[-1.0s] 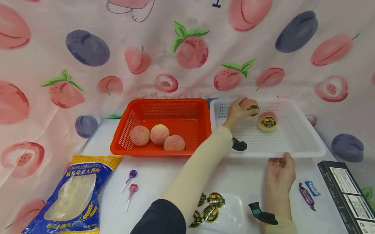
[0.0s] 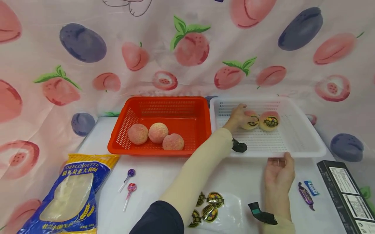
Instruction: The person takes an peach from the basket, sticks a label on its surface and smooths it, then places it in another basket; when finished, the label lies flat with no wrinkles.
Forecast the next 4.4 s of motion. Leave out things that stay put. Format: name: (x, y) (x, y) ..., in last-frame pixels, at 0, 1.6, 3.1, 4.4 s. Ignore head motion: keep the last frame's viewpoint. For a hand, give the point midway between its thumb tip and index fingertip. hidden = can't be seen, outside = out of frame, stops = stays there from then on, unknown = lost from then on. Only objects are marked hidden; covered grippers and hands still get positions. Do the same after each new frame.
left hand: (252, 112) (176, 158) (164, 154) (164, 153)
right hand: (287, 150) (296, 155) (191, 129) (170, 142)

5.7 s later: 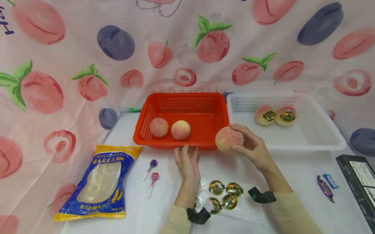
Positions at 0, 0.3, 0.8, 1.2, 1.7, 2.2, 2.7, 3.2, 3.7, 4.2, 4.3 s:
pink and yellow peach: (229, 140) (229, 159) (224, 164) stops
round gold and black label: (216, 187) (216, 187) (216, 187) (216, 187) (216, 187) (222, 190) (224, 181) (227, 170) (227, 165) (223, 165) (221, 166)
left hand: (187, 144) (186, 144) (197, 152) (208, 179) (209, 185) (211, 184) (217, 182) (221, 173) (220, 169) (214, 161) (213, 160)
right hand: (233, 138) (233, 158) (225, 161) (228, 158) (224, 189) (222, 193) (224, 183) (229, 170) (233, 168) (228, 159) (226, 157)

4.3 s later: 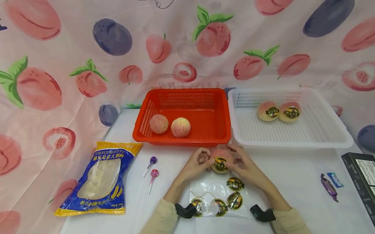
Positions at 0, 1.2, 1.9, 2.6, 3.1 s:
left hand: (213, 158) (213, 159) (214, 166) (217, 166) (220, 161)
right hand: (227, 155) (218, 160) (219, 158) (217, 156) (232, 152)

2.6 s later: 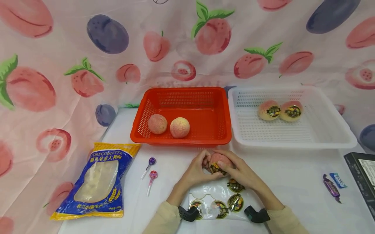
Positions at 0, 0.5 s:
right hand: (218, 157) (233, 153)

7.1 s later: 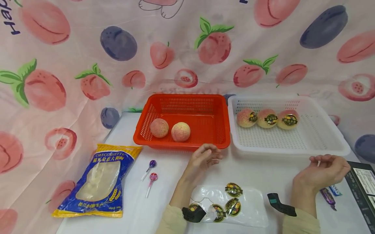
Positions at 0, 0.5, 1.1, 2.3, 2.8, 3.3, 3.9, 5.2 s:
pink and yellow peach: (180, 132) (180, 132) (180, 132) (180, 132) (179, 133) (182, 129) (200, 122) (228, 168)
left hand: (216, 149) (190, 147) (189, 145) (190, 144) (191, 144) (191, 144) (191, 145) (202, 156)
right hand: (332, 155) (318, 143) (268, 120) (181, 124) (176, 132) (179, 127) (198, 120) (229, 165)

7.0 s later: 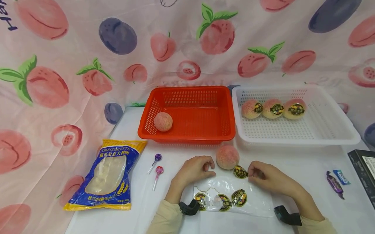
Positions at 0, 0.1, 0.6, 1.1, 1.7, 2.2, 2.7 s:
round gold and black label: (240, 172) (240, 172) (245, 170) (236, 164) (229, 159) stops
left hand: (215, 172) (214, 170) (217, 170) (230, 166) (224, 153) stops
right hand: (249, 177) (247, 175) (244, 172) (237, 165) (234, 154) (234, 153) (238, 155)

